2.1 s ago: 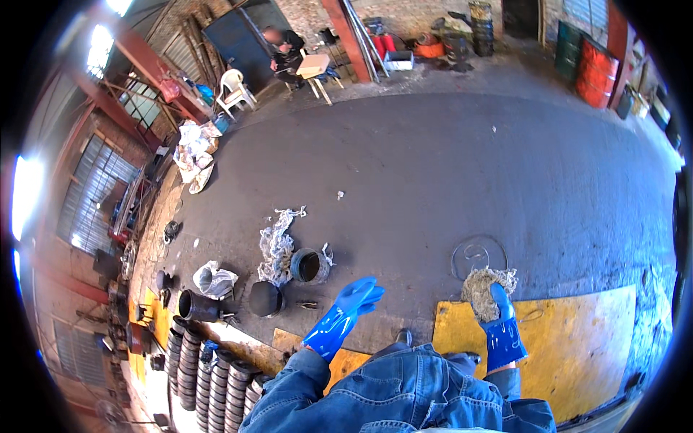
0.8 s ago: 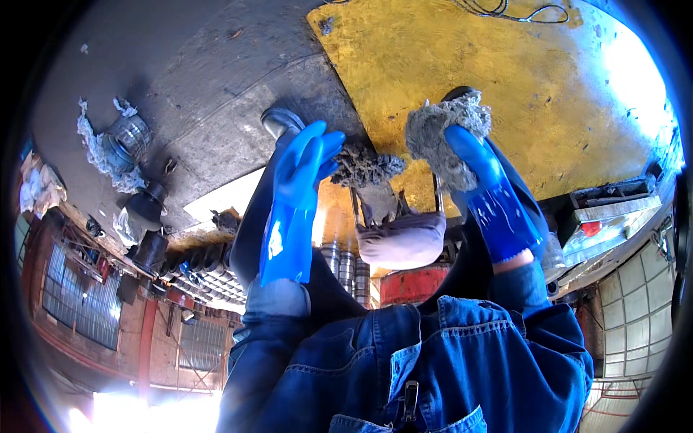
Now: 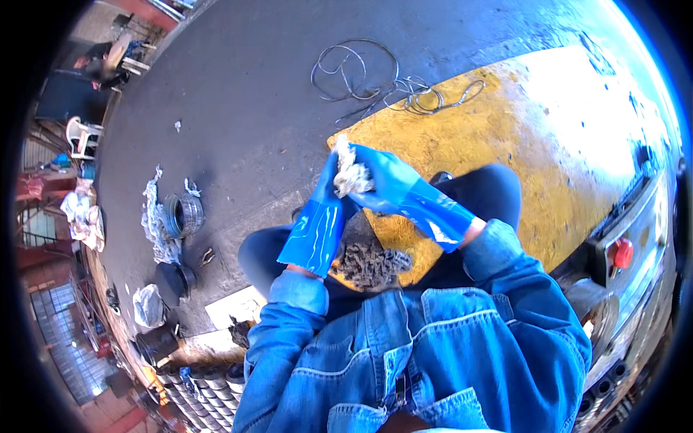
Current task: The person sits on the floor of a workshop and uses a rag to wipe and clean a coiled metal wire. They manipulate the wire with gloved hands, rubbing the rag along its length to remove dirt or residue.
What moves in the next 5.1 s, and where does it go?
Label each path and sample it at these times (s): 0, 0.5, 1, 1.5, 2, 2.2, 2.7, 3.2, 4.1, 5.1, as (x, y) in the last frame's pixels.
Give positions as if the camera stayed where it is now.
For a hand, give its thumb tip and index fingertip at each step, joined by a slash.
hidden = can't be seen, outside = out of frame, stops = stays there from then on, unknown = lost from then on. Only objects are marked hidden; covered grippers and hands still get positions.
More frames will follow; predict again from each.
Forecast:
grey-white fibrous rag: (349, 171) (355, 203) (471, 110) (484, 108) (458, 113) (443, 97) (390, 139) (345, 119) (459, 30) (362, 174)
coiled steel wire cable with looped ends: (384, 84) (384, 84) (384, 84) (379, 82) (364, 80) (355, 80) (346, 94) (341, 91) (363, 45) (404, 112)
left hand: (334, 152)/(354, 149) (344, 176)/(371, 179) (341, 161)/(342, 166) (337, 127)/(342, 131) (319, 131)/(321, 133) (291, 120)/(292, 120) (263, 127)/(270, 129) (249, 163)/(250, 163) (233, 133)/(239, 136) (318, 212)/(331, 201)
right hand: (346, 187)/(349, 164) (353, 224)/(349, 194) (462, 115)/(460, 103) (466, 96)/(477, 102) (449, 102)/(445, 100) (439, 81)/(443, 77) (387, 154)/(385, 141) (359, 122)/(357, 110) (450, 32)/(451, 35) (352, 155)/(352, 153)

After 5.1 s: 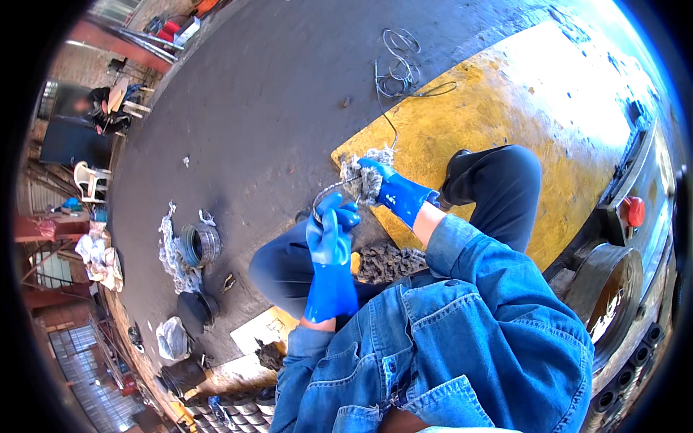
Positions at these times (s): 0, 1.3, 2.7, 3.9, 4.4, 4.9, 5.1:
grey-white fibrous rag: (365, 176) (369, 160) (391, 161) (385, 168) (406, 158) (404, 105) (429, 93)
coiled steel wire cable with looped ends: (390, 108) (391, 109) (367, 126) (370, 108) (361, 112) (368, 118) (379, 110)
left hand: (328, 210)/(339, 199) (329, 191)/(350, 194) (382, 195)/(383, 188) (382, 187)/(375, 168) (400, 172)/(407, 152) (370, 147)/(375, 150) (374, 135)/(372, 136)
right hand: (353, 160)/(353, 159) (372, 148)/(366, 159) (383, 190)/(383, 185) (398, 180)/(397, 168) (411, 176)/(410, 149) (410, 128)/(408, 101) (419, 106)/(433, 99)

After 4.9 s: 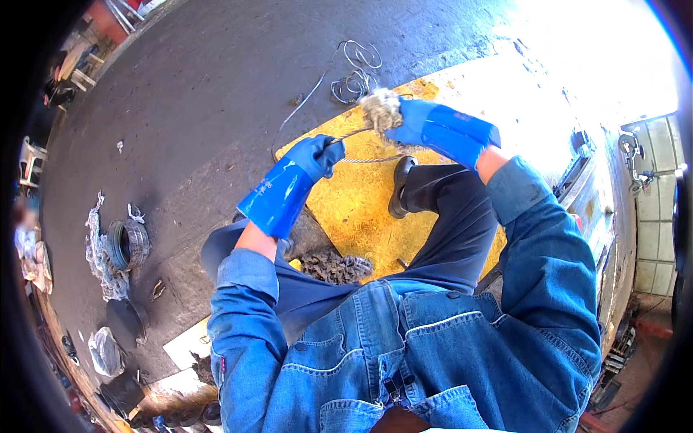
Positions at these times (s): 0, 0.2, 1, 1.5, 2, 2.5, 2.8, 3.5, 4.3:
grey-white fibrous rag: (382, 111) (405, 104) (351, 93) (425, 72) (271, 148) (285, 153) (290, 155) (301, 138) (332, 168)
coiled steel wire cable with looped ends: (341, 119) (351, 113) (325, 83) (318, 121) (326, 101) (320, 109) (325, 106) (324, 105) (308, 157)
left hand: (337, 149)/(340, 153) (342, 137)/(337, 138) (315, 121)/(319, 129) (207, 114)/(218, 109) (177, 130)/(183, 120) (176, 137)/(181, 127) (178, 131)/(186, 122) (169, 137)/(176, 128) (137, 181)/(144, 165)
right hand: (386, 136)/(386, 109) (394, 115)/(405, 110) (331, 97)/(335, 94) (421, 73)/(407, 75) (273, 165)/(275, 144) (297, 155)/(297, 153) (295, 167)/(296, 155) (306, 154)/(300, 142) (340, 167)/(340, 165)

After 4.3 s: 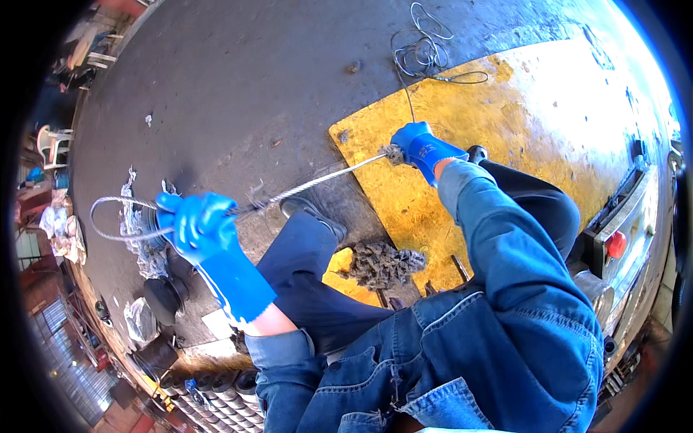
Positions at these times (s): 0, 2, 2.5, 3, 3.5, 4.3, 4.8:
grey-white fibrous rag: (394, 155) (433, 112) (296, 178) (372, 164) (294, 158) (384, 130) (338, 135)
coiled steel wire cable with looped ends: (374, 158) (372, 145) (368, 138) (380, 134) (345, 117) (338, 148) (305, 125)
left hand: (157, 211)/(161, 199) (186, 148)/(192, 134) (184, 147)/(185, 133) (179, 136)/(194, 114) (213, 132)/(237, 108) (159, 186)/(159, 167) (204, 125)/(226, 98)
right hand: (404, 155)/(404, 152) (416, 103)/(411, 109) (311, 191)/(306, 176) (375, 175)/(381, 171) (301, 175)/(303, 163) (387, 140)/(388, 136) (332, 151)/(342, 128)

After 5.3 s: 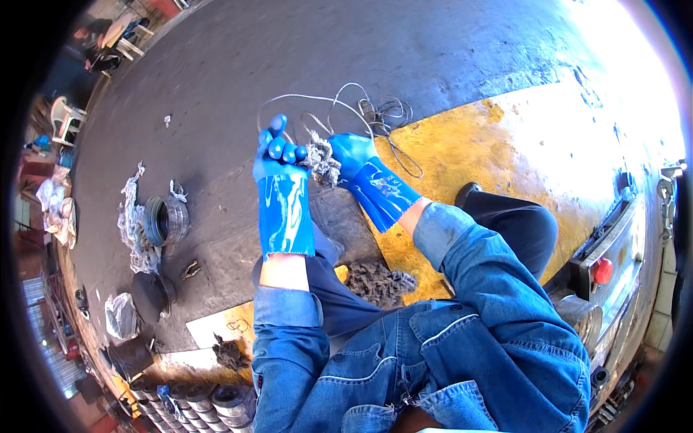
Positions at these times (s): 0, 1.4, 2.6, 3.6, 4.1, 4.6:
grey-white fibrous rag: (321, 160) (374, 142) (431, 154) (346, 163) (322, 199) (396, 129)
coiled steel wire cable with looped ends: (346, 117) (343, 115) (339, 145) (332, 138) (324, 141) (320, 146)
left hand: (260, 128)/(278, 118) (283, 116)/(299, 108) (236, 128)/(236, 122) (224, 125)/(223, 118) (215, 133)/(222, 118) (205, 139)/(203, 150)
right hand: (325, 167)/(330, 159) (350, 142)/(351, 133) (427, 135)/(419, 139) (347, 181)/(337, 157) (328, 205)/(325, 196) (388, 127)/(391, 131)

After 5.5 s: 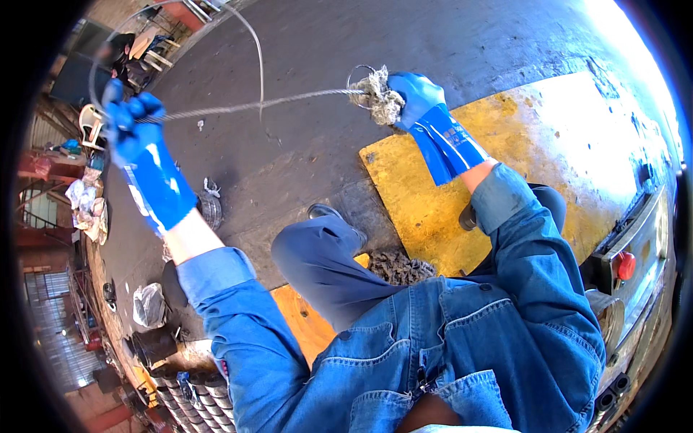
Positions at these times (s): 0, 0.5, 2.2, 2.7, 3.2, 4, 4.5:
grey-white fibrous rag: (379, 97) (414, 159) (349, 144) (331, 150) (365, 114) (395, 96) (373, 117)
coiled steel wire cable with looped ends: (292, 100) (368, 152) (353, 119) (339, 114) (336, 127) (381, 128) (370, 150)
left hand: (109, 101)/(115, 91) (267, 171)/(276, 166) (294, 116)/(302, 105) (278, 124)/(283, 111) (271, 122)/(278, 116) (306, 112)/(303, 107) (388, 127)/(370, 99)
right hand: (386, 104)/(391, 92) (418, 169)/(419, 160) (335, 134)/(324, 129) (321, 150)/(321, 147) (375, 103)/(376, 102) (385, 104)/(383, 89) (356, 134)/(352, 117)

